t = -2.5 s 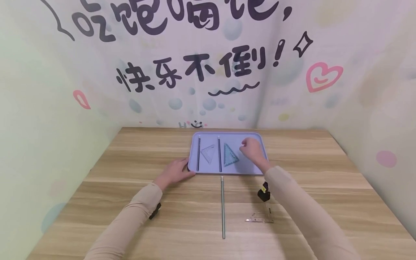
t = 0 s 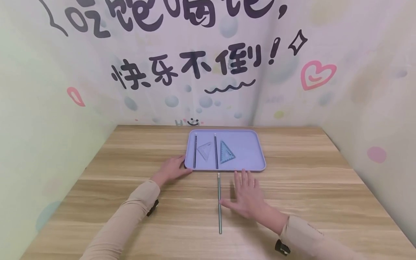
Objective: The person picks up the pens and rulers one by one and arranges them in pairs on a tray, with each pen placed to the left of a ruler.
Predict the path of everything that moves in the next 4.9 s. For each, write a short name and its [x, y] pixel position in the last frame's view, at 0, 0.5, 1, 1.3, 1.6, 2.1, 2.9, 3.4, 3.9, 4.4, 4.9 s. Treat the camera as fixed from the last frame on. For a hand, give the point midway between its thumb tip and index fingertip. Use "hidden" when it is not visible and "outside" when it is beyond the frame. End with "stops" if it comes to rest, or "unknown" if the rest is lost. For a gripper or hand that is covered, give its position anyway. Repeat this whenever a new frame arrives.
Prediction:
teal pencil: [220, 203] [220, 203] [220, 203] [220, 203] [220, 203] [218, 203] [220, 203] [221, 196] [225, 189] [230, 180] [233, 173]
right hand: [228, 186] [224, 195] [220, 206] [220, 207] [220, 215] [223, 219] [225, 216] [227, 208] [230, 201] [234, 192] [235, 183]

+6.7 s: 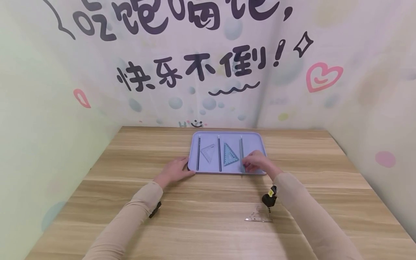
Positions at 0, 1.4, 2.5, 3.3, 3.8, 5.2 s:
right hand: [243, 164] [242, 163] [246, 161] [249, 161] [253, 163] [238, 178]

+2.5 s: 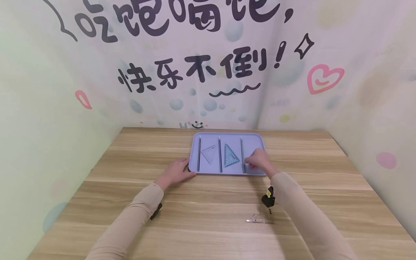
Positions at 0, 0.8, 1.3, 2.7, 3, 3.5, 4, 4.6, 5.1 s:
right hand: [247, 163] [250, 162] [253, 164] [238, 180] [238, 191] [247, 203] [258, 210] [264, 213] [266, 217]

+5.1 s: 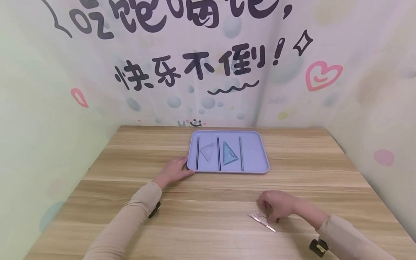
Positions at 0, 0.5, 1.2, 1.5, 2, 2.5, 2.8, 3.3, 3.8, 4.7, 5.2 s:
clear triangle ruler: [266, 218] [272, 219] [270, 211] [264, 198] [258, 174] [255, 165] [255, 160] [255, 154] [254, 152] stops
right hand: [266, 215] [270, 211] [273, 204] [269, 191] [266, 171] [262, 164] [261, 159] [260, 154] [257, 152] stops

